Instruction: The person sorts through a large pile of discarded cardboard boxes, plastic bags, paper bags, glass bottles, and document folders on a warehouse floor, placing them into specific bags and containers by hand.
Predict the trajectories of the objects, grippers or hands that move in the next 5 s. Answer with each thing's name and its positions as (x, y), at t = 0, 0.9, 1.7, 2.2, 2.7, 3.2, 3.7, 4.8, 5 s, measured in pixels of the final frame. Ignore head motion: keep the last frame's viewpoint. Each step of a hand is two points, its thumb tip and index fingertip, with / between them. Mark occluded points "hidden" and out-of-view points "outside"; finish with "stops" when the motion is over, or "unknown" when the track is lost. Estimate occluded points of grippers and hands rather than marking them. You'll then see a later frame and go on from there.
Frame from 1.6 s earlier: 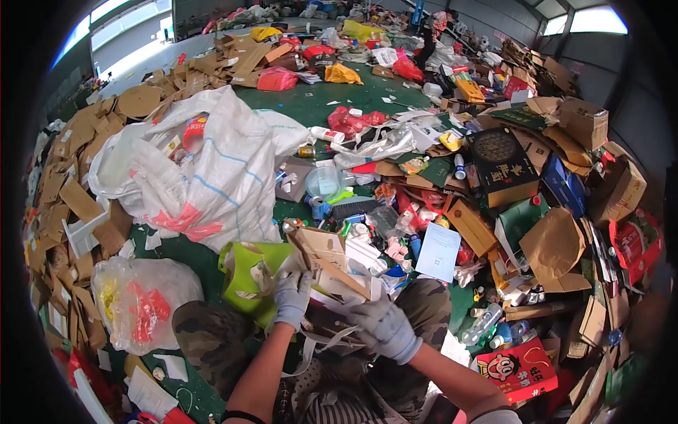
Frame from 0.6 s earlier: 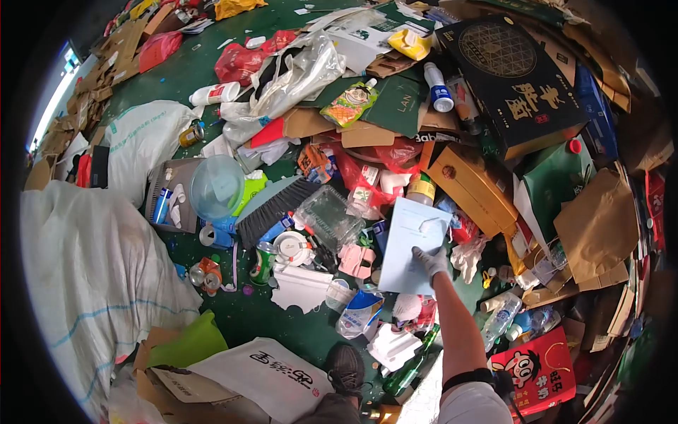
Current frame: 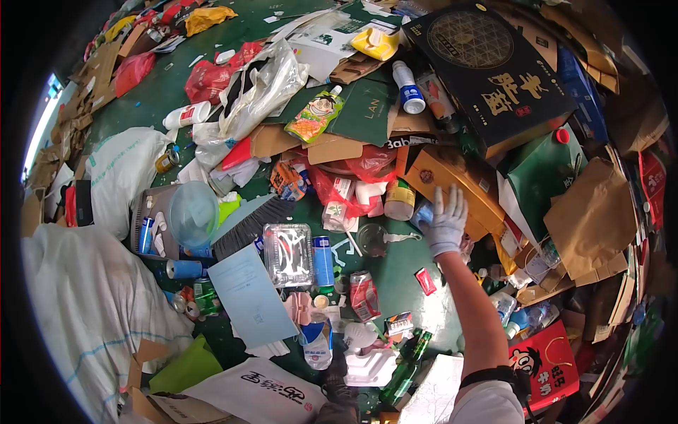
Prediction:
gold gift box with yellow lining: (458, 189) (433, 231) (376, 309) (392, 375) hidden hidden hidden hidden hidden
brown paper bag: (591, 218) (591, 218) (591, 218) (591, 218) (591, 218) (591, 218) (591, 218) (589, 217) (595, 199)
white tote bag stuffed with cardboard: (242, 400) (243, 405) (244, 423) outside outside outside outside outside outside
left hand: (182, 386)/(178, 377) (182, 391)/(177, 382) outside/(184, 416) outside outside outside outside outside outside
right hand: (420, 223)/(439, 189) (434, 252)/(464, 238) (385, 377)/(388, 371) outside unknown

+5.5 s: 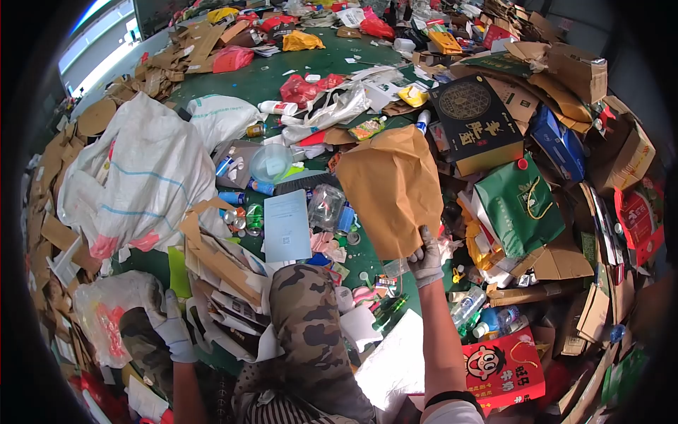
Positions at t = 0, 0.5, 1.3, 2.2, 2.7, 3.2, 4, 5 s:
brown paper bag: (392, 189) (295, 237) (283, 174) (381, 136) (275, 222) (251, 238) (203, 245) (195, 306)
white tote bag stuffed with cardboard: (231, 295) (231, 295) (231, 295) (231, 295) (231, 295) (231, 295) (229, 321) (170, 276)
left hand: (171, 292)/(155, 279) (257, 251)/(250, 192) (242, 108)/(235, 106) (241, 186)/(214, 149) (233, 284)/(202, 235) (199, 335)/(195, 303) (199, 326)/(191, 312) (170, 339)/(150, 297)
right hand: (427, 229)/(424, 232) (363, 277)/(370, 244) (363, 272)/(367, 266) (434, 170)/(411, 162) (295, 237)/(298, 227) (241, 266)/(240, 252) (202, 267)/(195, 254) (234, 328)/(230, 314)

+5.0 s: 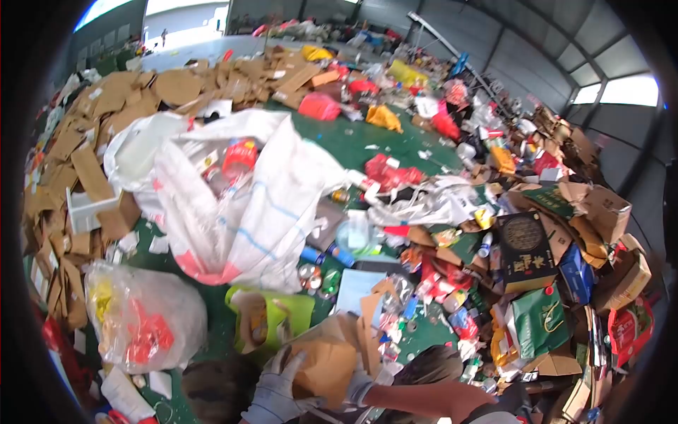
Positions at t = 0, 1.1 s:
brown paper bag: (324, 367) (346, 381)
white tote bag stuffed with cardboard: (344, 344) (360, 370)
left hand: (322, 401)/(301, 358) (359, 376)/(351, 374)
right hand: (325, 385)/(318, 371) (362, 394)/(356, 377)

